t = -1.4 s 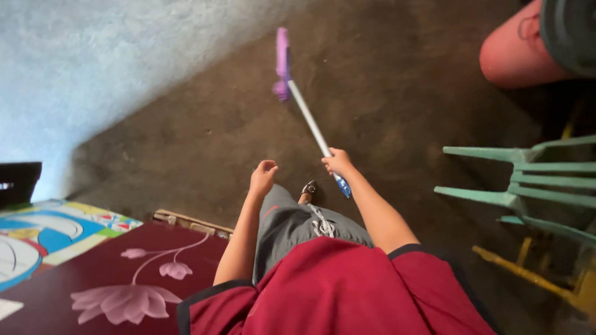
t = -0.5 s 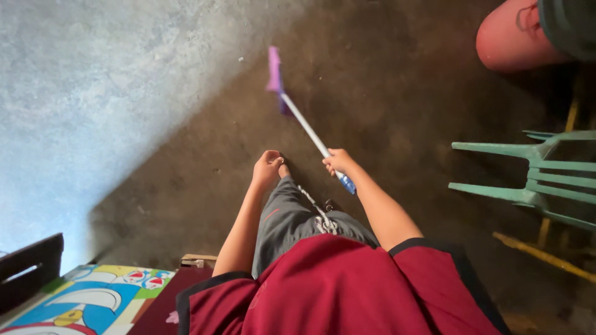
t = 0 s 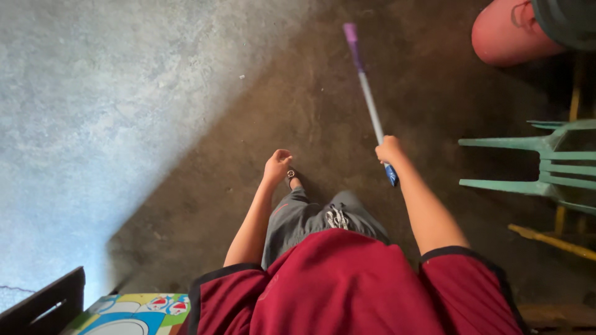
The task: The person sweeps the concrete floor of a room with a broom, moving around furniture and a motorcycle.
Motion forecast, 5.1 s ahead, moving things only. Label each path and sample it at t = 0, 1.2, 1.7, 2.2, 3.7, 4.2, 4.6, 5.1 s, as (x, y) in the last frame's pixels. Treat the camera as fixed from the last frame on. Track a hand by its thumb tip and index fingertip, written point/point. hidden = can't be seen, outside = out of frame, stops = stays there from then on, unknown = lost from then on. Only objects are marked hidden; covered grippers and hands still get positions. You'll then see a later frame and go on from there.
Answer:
purple broom with gray handle: (370, 102) (415, 37) (330, 47) outside outside outside outside outside
left hand: (290, 157)/(288, 153) (316, 96)/(311, 92) (319, 88)/(314, 86) (330, 44)/(326, 43) outside outside outside outside
right hand: (380, 150)/(381, 149) (407, 83)/(408, 86) (354, 95)/(350, 90) (424, 35)/(424, 35) outside outside outside outside

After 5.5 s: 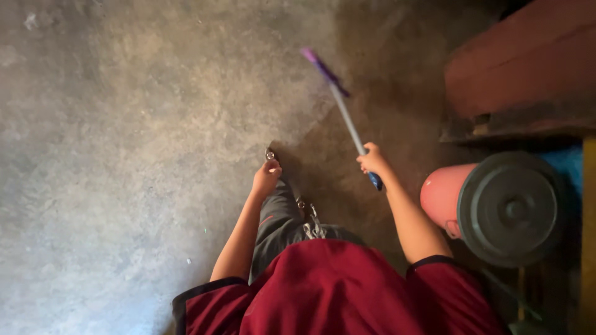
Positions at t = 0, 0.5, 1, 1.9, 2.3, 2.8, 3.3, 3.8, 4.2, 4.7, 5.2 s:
purple broom with gray handle: (346, 115) (274, 127) (311, 63) (345, 3) outside outside (247, 41) (273, 56) (228, 72) outside outside
left hand: (280, 168)/(277, 162) (254, 135)/(252, 131) (252, 114)/(251, 110) (297, 45)/(294, 43) (286, 51)/(282, 50) (265, 79)/(261, 79) (263, 83)/(259, 82) (246, 113)/(243, 112) (236, 111)/(233, 109) (235, 69)/(233, 68) outside
right hand: (357, 158)/(361, 146) (293, 156)/(293, 149) (329, 105)/(329, 97) (363, 50)/(362, 40) (377, 18)/(379, 19) (305, 29)/(307, 24) (294, 63)/(288, 55) (293, 89)/(293, 81) (273, 93)/(269, 82) (298, 30)/(298, 23) (273, 1)/outside

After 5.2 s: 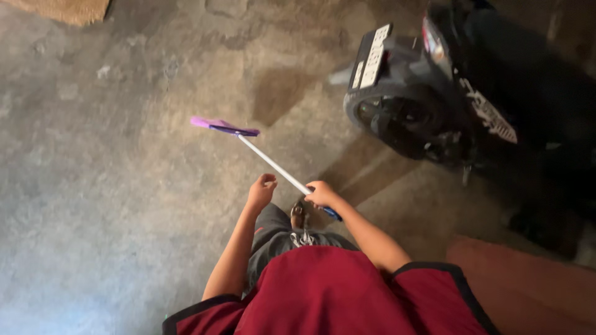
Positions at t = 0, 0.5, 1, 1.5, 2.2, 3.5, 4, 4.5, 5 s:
purple broom with gray handle: (269, 161) (310, 80) (334, 9) outside outside (557, 1) (592, 35) outside outside
left hand: (275, 183)/(273, 178) (279, 100)/(278, 98) (269, 30)/(269, 30) outside outside outside outside outside outside/(593, 31)
right hand: (306, 199)/(305, 187) (317, 114)/(318, 114) (332, 42)/(331, 46) outside outside outside/(524, 18) (561, 28)/(558, 42) outside (590, 54)/(583, 68)

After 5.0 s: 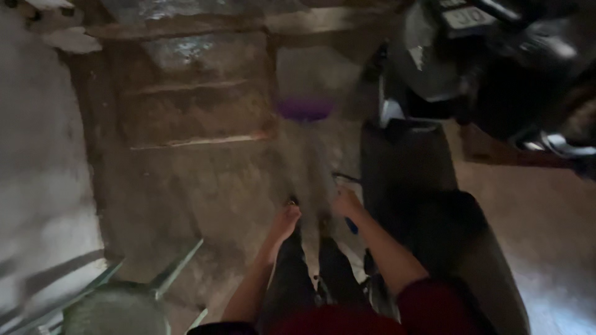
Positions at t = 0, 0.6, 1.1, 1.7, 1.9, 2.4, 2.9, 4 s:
purple broom with gray handle: (321, 158) (349, 134) (319, 210) (291, 247) (287, 260) (283, 277) (249, 247) (125, 180)
left hand: (302, 210)/(303, 208) (313, 234)/(314, 231) (312, 247)/(308, 240) (287, 306)/(282, 298) (285, 314)/(279, 306) (281, 334)/(278, 326) (261, 320)/(257, 313) (195, 236)/(195, 235)
right hand: (333, 199)/(337, 187) (359, 169)/(360, 163) (353, 247)/(351, 231) (317, 269)/(314, 255) (326, 277)/(320, 263) (308, 294)/(305, 282) (289, 256)/(279, 241) (176, 174)/(165, 165)

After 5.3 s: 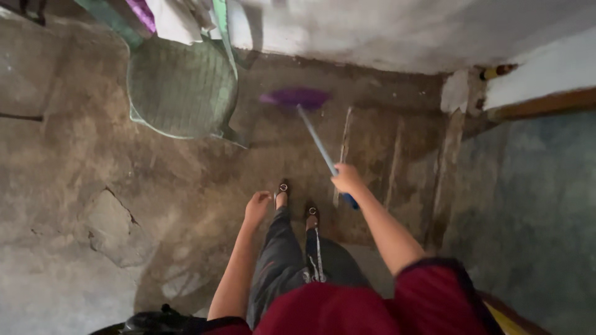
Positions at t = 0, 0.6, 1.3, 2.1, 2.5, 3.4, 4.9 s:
purple broom with gray handle: (318, 141) (329, 154) (333, 175) (284, 230) (262, 246) (292, 246) (304, 197)
left hand: (270, 195)/(269, 191) (285, 217)/(282, 211) (285, 240)/(282, 233) (255, 280)/(252, 273) (248, 282)/(246, 275) (251, 286)/(249, 278) (323, 252)/(317, 248)
right hand: (333, 177)/(333, 166) (341, 187)/(341, 181) (343, 209)/(343, 202) (300, 264)/(300, 256) (302, 281)/(299, 266) (322, 285)/(321, 269) (334, 217)/(330, 208)

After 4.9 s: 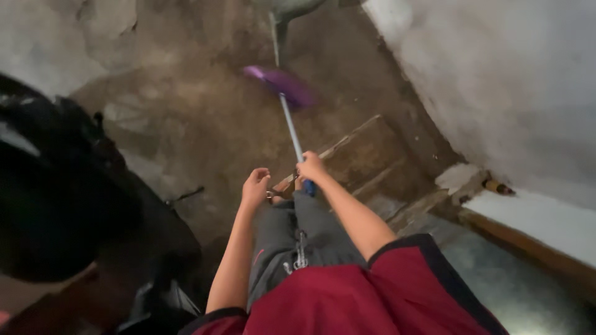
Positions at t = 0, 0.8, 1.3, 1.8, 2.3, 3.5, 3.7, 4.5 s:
purple broom with gray handle: (292, 128) (245, 170) (244, 233) (265, 213) (255, 198) (237, 154) (231, 192) (170, 132)
left hand: (267, 177)/(265, 171) (242, 231)/(240, 225) (238, 261)/(234, 257) (269, 261)/(265, 259) (268, 230)/(263, 228) (253, 236)/(248, 234) (244, 236)/(239, 235) (182, 202)/(180, 200)
right hand: (298, 163)/(301, 155) (272, 202)/(274, 192) (286, 228)/(284, 222) (296, 206)/(290, 200) (292, 186)/(289, 180) (278, 155)/(272, 148) (275, 178)/(265, 171) (203, 114)/(202, 114)

